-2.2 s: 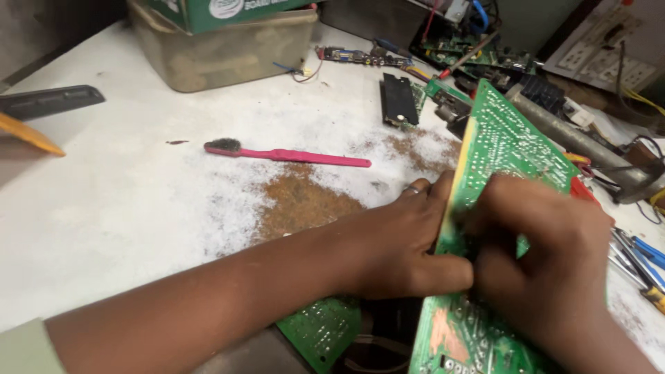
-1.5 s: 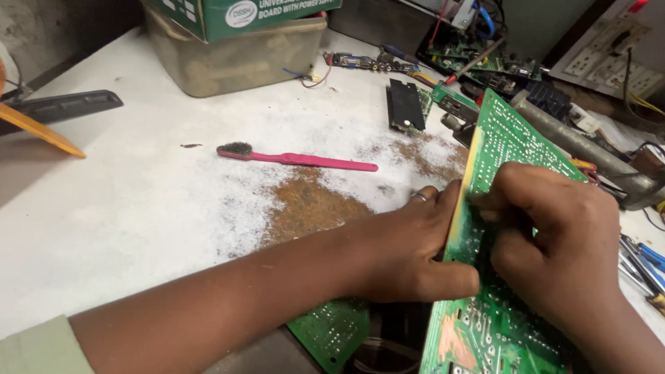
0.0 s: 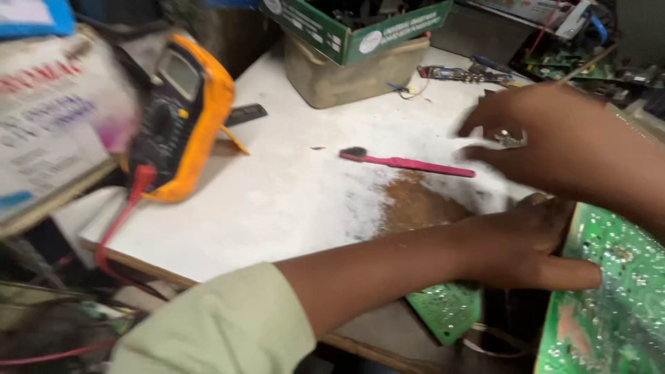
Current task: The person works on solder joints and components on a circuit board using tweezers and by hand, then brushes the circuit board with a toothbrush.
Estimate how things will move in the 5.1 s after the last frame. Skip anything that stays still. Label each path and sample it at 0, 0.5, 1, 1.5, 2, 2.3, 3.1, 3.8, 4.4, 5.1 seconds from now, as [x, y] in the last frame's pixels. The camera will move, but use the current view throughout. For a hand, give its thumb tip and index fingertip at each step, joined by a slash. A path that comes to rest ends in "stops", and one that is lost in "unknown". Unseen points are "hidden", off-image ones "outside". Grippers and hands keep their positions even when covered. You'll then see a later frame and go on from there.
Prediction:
large green circuit board: [618, 280] [575, 302] [588, 291] [579, 292] [579, 304] [567, 299] [586, 298] [547, 285] [542, 274] [528, 284]
pink toothbrush: [405, 163] [357, 88] [615, 193] [565, 256] [577, 209] [537, 195] [329, 195] stops
left hand: [586, 283]/[595, 195] [517, 299]/[515, 260] [531, 294]/[534, 204] [524, 292]/[527, 237] [522, 305]/[529, 215] [520, 305]/[523, 221] [535, 265]/[539, 209] [505, 229]/[509, 207] [505, 219]/[504, 203] [522, 208]/[530, 200]
right hand: [464, 171]/[460, 138] [403, 127]/[403, 114] [654, 217]/outside [582, 268]/[601, 268] [596, 229]/[608, 250] [573, 250]/[583, 246] outside outside outside outside

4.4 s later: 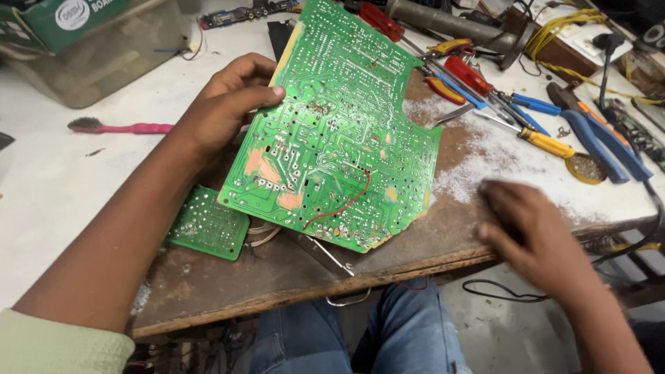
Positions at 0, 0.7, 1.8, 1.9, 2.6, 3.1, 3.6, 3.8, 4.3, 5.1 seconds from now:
large green circuit board: [332, 135] [337, 149] [343, 118] [336, 104] [333, 102] [314, 86] [310, 91] [308, 87] [309, 90] [315, 86]
left hand: [280, 95]/[285, 81] [303, 82]/[318, 74] [329, 224]/[337, 171] [326, 210]/[335, 159] [324, 197]/[332, 147] [320, 194]/[330, 143] [319, 197]/[327, 142] [318, 195]/[325, 143] [320, 198]/[326, 146] [324, 201]/[327, 154]
right hand: [484, 229]/[489, 192] [500, 264]/[498, 257] [374, 187]/[364, 182] [365, 182]/[359, 177] [351, 183]/[346, 171] [343, 191]/[340, 177] [352, 180]/[338, 165] [344, 189]/[339, 172] [333, 187]/[333, 170] [341, 184]/[342, 169]

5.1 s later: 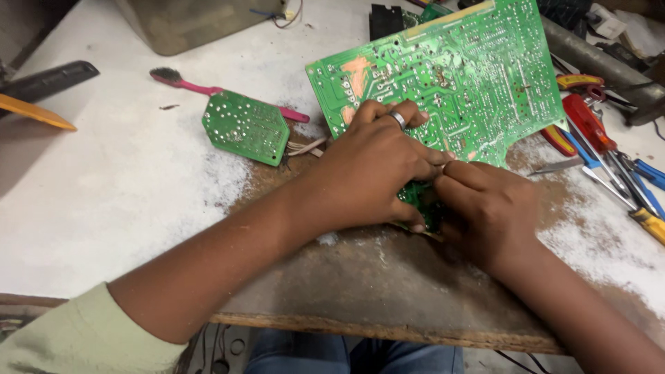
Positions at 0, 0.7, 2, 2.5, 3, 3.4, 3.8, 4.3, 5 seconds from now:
large green circuit board: [447, 99] [447, 100] [440, 104] [439, 104] [437, 105] [440, 105] [433, 100] stops
left hand: [415, 232]/[432, 179] [414, 227]/[442, 174] [414, 228]/[439, 171] [415, 226]/[438, 177] [415, 230]/[442, 170] [416, 227]/[439, 171] [415, 225]/[437, 167] [411, 218]/[436, 162] [408, 224]/[434, 166]
right hand: [435, 215]/[447, 202] [443, 223]/[456, 206] [431, 229]/[441, 207] [432, 224]/[449, 212] [421, 221]/[439, 208] [421, 224]/[443, 210] [425, 219]/[445, 213] [421, 213]/[440, 213] [430, 225]/[435, 214]

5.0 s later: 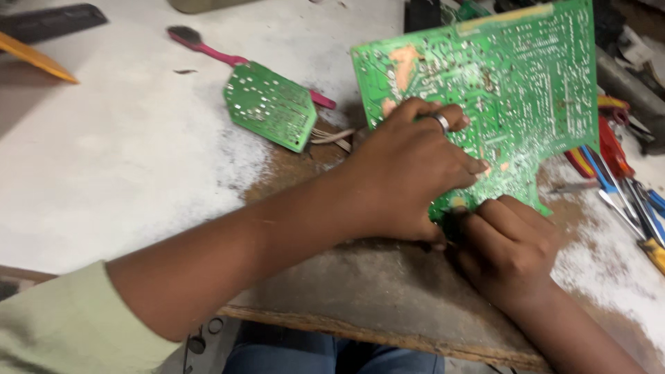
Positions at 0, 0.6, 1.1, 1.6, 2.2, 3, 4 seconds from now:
large green circuit board: [480, 104] [476, 108] [478, 109] [476, 109] [488, 107] [496, 109] [492, 110]
right hand: [455, 237]/[464, 228] [458, 234]/[467, 224] [469, 239]/[477, 233] [465, 234]/[468, 219] [470, 237]/[477, 221] [466, 230]/[481, 218] [470, 231]/[476, 214]

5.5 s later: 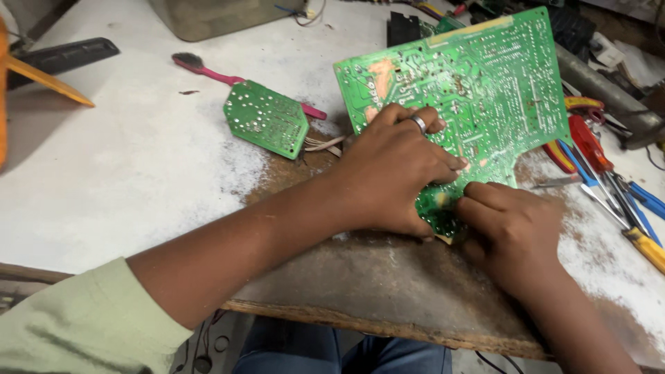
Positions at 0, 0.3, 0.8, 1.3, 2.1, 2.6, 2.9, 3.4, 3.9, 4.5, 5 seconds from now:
right hand: [462, 231]/[465, 213] [463, 232]/[462, 213] [453, 228]/[457, 212] [456, 234]/[458, 220] [453, 235]/[461, 221] [455, 237]/[461, 223] [455, 240]/[462, 225] [452, 233]/[457, 219] [451, 237]/[458, 226] [449, 232]/[455, 217] [450, 242]/[456, 227]

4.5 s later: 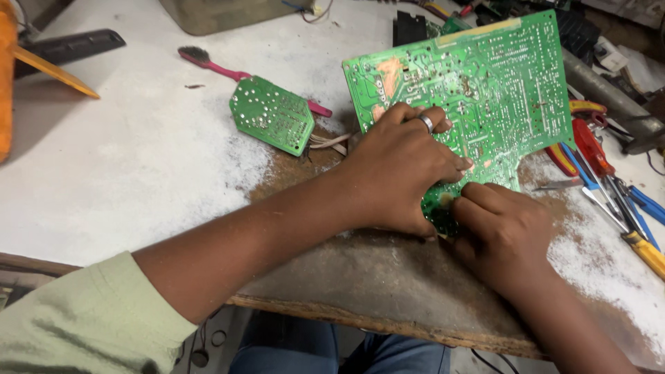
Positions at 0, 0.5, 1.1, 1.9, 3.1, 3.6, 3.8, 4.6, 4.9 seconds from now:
large green circuit board: [464, 107] [458, 103] [455, 106] [453, 101] [449, 105] [455, 104] stops
left hand: [426, 230]/[457, 171] [424, 225]/[455, 170] [430, 224]/[456, 168] [428, 220]/[451, 167] [418, 226]/[444, 167] [422, 224]/[443, 168] [421, 225]/[444, 170] [433, 217]/[452, 168] [430, 216]/[449, 164]
right hand: [454, 230]/[460, 216] [454, 240]/[461, 226] [462, 223]/[459, 205] [453, 223]/[456, 212] [449, 217]/[459, 212] [455, 214]/[462, 208] [457, 220]/[462, 211] stops

